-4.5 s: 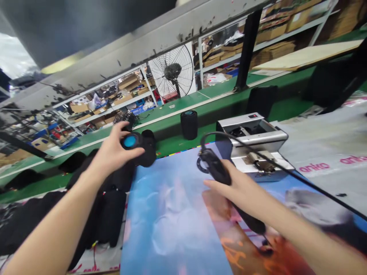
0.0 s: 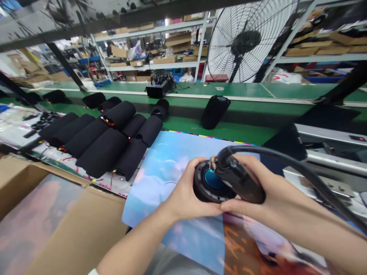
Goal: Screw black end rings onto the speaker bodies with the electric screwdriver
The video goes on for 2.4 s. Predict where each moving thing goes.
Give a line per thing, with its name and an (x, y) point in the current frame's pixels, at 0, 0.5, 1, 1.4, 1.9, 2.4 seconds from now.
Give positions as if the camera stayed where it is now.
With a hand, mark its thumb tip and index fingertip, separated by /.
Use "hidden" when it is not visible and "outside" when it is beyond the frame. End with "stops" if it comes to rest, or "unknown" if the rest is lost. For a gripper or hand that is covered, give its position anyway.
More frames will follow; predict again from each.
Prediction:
black electric screwdriver: hidden (250, 179) hidden outside hidden hidden
black cylindrical speaker with blue end: (211, 182) (215, 181) (230, 181) (290, 202) (297, 203) (297, 203)
black end ring: (212, 180) (215, 179) (230, 179) (290, 200) (298, 201) (299, 201)
left hand: (231, 213)/(209, 162) (247, 215)/(210, 158) (247, 200)/(226, 159) (315, 236)/(284, 178) (335, 241)/(289, 177) (340, 247)/(288, 177)

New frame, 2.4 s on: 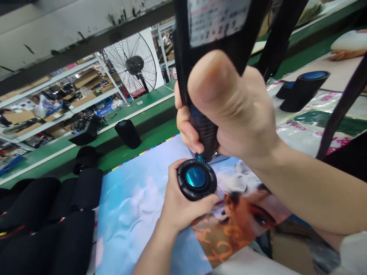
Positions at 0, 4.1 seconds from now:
black cylindrical speaker with blue end: (196, 180) (187, 182)
black end ring: (196, 178) (187, 180)
left hand: (220, 196)/(187, 163) (228, 205)/(193, 163)

